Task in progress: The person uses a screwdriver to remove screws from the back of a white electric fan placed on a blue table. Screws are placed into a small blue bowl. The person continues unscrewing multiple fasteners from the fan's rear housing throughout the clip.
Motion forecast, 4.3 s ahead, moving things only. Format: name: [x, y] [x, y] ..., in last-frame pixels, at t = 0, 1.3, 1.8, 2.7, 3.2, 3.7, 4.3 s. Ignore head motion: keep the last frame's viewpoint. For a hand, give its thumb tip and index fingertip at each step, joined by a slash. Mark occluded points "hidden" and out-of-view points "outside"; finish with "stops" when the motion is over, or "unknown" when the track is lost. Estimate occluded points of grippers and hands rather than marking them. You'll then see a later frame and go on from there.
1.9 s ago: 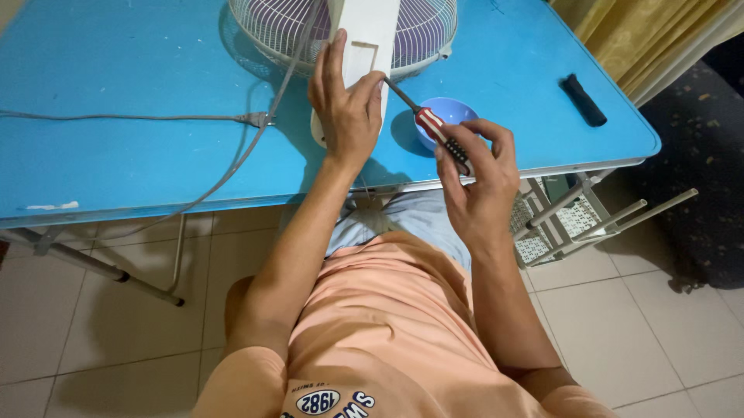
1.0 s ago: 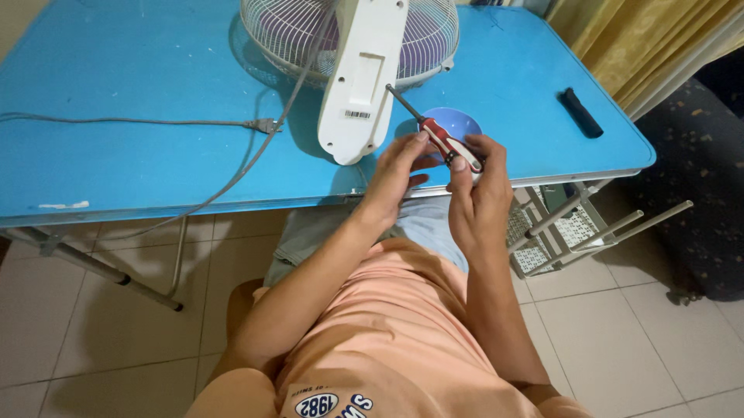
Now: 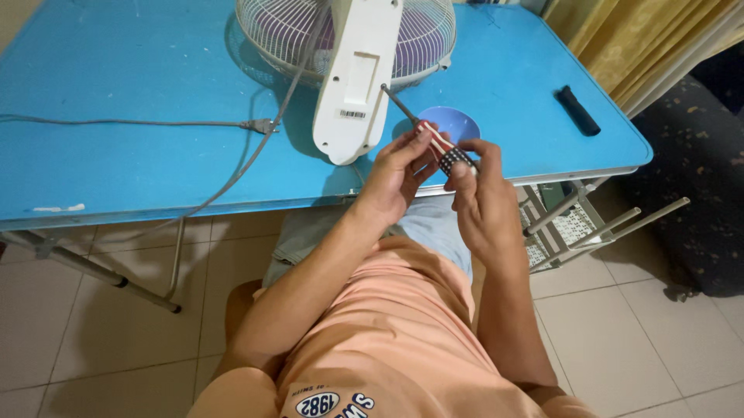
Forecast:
stars-and-stripes screwdriver: [435, 138] [434, 139] [432, 142] [428, 139] [426, 141] [419, 139] [410, 136]
left hand: [421, 134]/[431, 130] [413, 132]/[432, 122] [415, 132]/[434, 122] [409, 130]/[424, 122] [407, 132]/[423, 122] [397, 126]/[418, 119] [392, 118]/[410, 114]
right hand: [457, 163]/[465, 148] [438, 170]/[464, 148] [438, 174]/[464, 151] [437, 175]/[460, 150] [431, 174]/[456, 153] [420, 171]/[448, 147] [415, 167]/[438, 155]

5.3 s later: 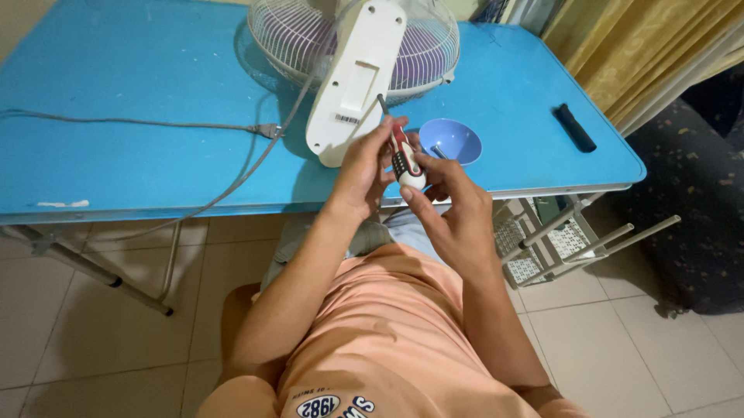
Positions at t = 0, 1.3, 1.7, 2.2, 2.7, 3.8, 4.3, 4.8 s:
stars-and-stripes screwdriver: [402, 149] [401, 153] [404, 151] [400, 150] [402, 150] [411, 149] [412, 148] [415, 141]
left hand: [384, 124]/[403, 126] [385, 127]/[403, 126] [390, 124]/[410, 124] [386, 123]/[406, 123] [389, 123]/[408, 123] [396, 127]/[409, 130] [392, 128]/[408, 124] [365, 114]/[349, 116]
right hand: [405, 190]/[420, 156] [407, 194]/[421, 166] [409, 190]/[425, 162] [405, 190]/[419, 163] [405, 187]/[424, 170] [418, 186]/[428, 159] [421, 187]/[435, 152] [432, 174]/[449, 148]

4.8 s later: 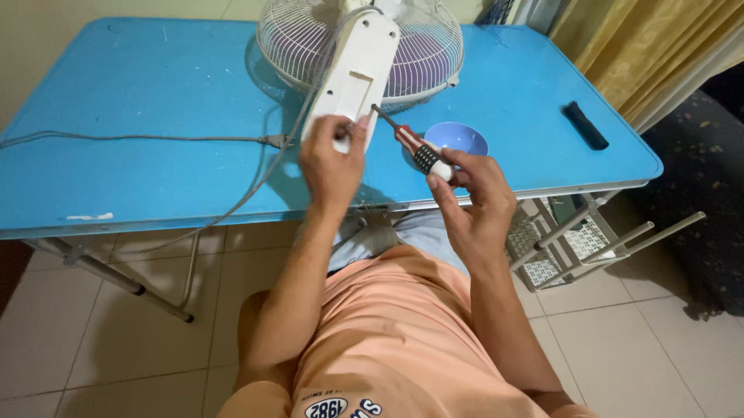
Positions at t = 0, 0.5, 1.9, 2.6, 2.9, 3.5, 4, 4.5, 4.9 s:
stars-and-stripes screwdriver: [414, 145] [411, 141] [418, 119] [409, 122] [417, 120] stops
left hand: [367, 121]/[351, 123] [355, 144]/[314, 95] [357, 136]/[322, 88] stops
right hand: [432, 177]/[448, 151] [427, 172]/[423, 151] [422, 126]/[432, 114] [416, 139]/[428, 122] [428, 125]/[443, 118] [424, 146]/[436, 125] [432, 123]/[447, 116] [437, 132]/[455, 112] [429, 132]/[446, 117]

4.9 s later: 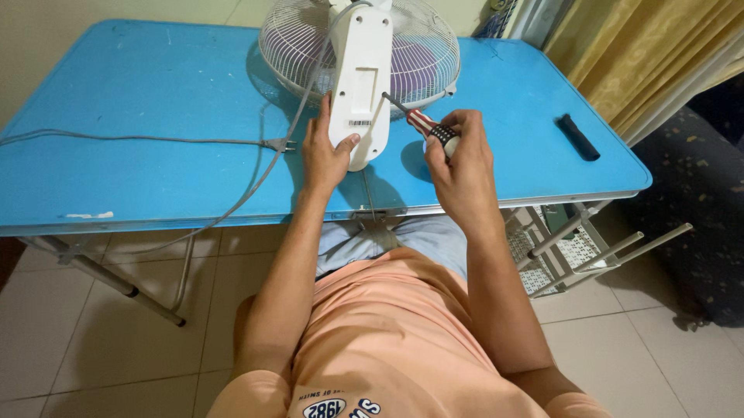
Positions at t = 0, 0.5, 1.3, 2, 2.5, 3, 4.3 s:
stars-and-stripes screwdriver: [423, 124] [429, 121] [432, 121] [429, 121] [425, 122] [426, 122] [441, 112]
right hand: [433, 135]/[449, 122] [433, 137]/[447, 122] [433, 137]/[448, 124] [434, 134]/[450, 122] [432, 132]/[449, 120] [433, 135]/[456, 113] [452, 121]/[467, 113]

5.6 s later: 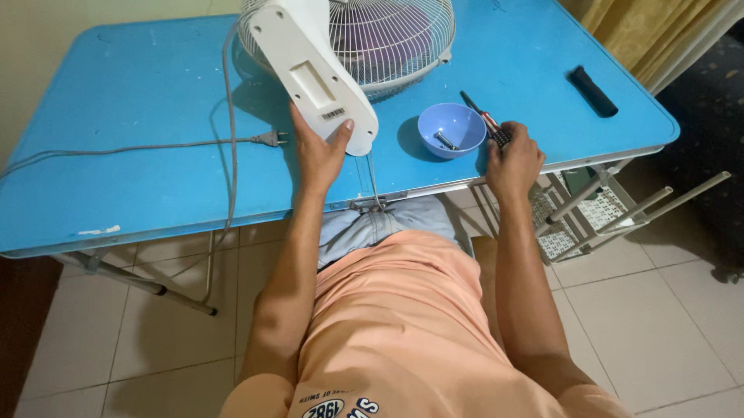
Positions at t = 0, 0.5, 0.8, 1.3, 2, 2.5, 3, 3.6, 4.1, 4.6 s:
stars-and-stripes screwdriver: [488, 122] [492, 122] [495, 123] [478, 106] stops
white electric fan: [325, 52] [327, 52] [328, 51] [335, 64] [343, 66] [342, 65] [337, 45] [341, 22] [336, 23] [343, 28]
small metal screw: hidden hidden hidden hidden hidden hidden [411, 114] [354, 61] [342, 0] [338, 0]
left hand: [350, 125]/[291, 99] [345, 123]/[288, 100] [349, 123]/[317, 106] [346, 126]/[303, 96] [342, 132]/[306, 92] [345, 133]/[308, 93] [347, 126]/[324, 91] [334, 79]/[321, 47] [331, 18]/outside [333, 9]/outside
right hand: [491, 142]/[507, 127] [488, 145]/[506, 128] [489, 146]/[509, 124] [500, 132]/[515, 116] [448, 146]/[434, 145] [446, 149]/[435, 148] [415, 117]/[414, 108] [360, 68]/[361, 54] [351, 8]/outside [344, 4]/outside

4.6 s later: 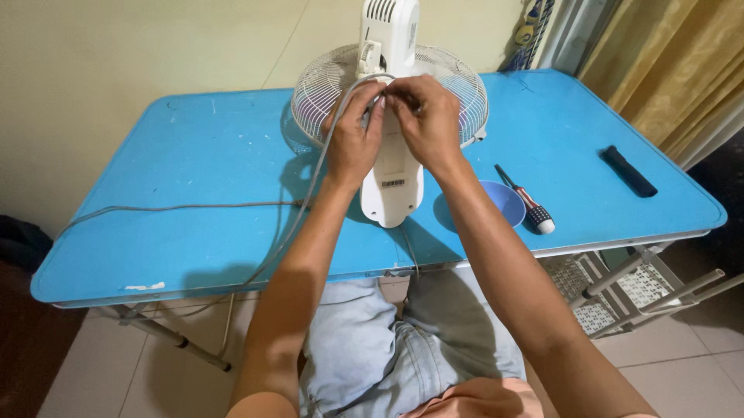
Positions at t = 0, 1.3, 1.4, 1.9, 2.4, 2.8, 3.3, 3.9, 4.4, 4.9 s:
stars-and-stripes screwdriver: [527, 200] [527, 200] [527, 200] [527, 200] [527, 200] [527, 200] [527, 200] [527, 200] [538, 201] [561, 186]
white electric fan: [389, 118] [391, 119] [391, 119] [393, 122] [396, 119] [399, 119] [402, 117] [406, 111] stops
small metal screw: [386, 94] [383, 92] [384, 91] [385, 93] [385, 91] [387, 91] [392, 93] [416, 88] stops
right hand: [392, 97]/[393, 86] [390, 98]/[391, 88] [391, 97]/[392, 86] [390, 97]/[393, 86] [393, 96]/[392, 88] [393, 98]/[395, 89] [397, 98]/[399, 86] [419, 107]/[423, 91] [545, 233]/[549, 209] [575, 197]/[585, 186]

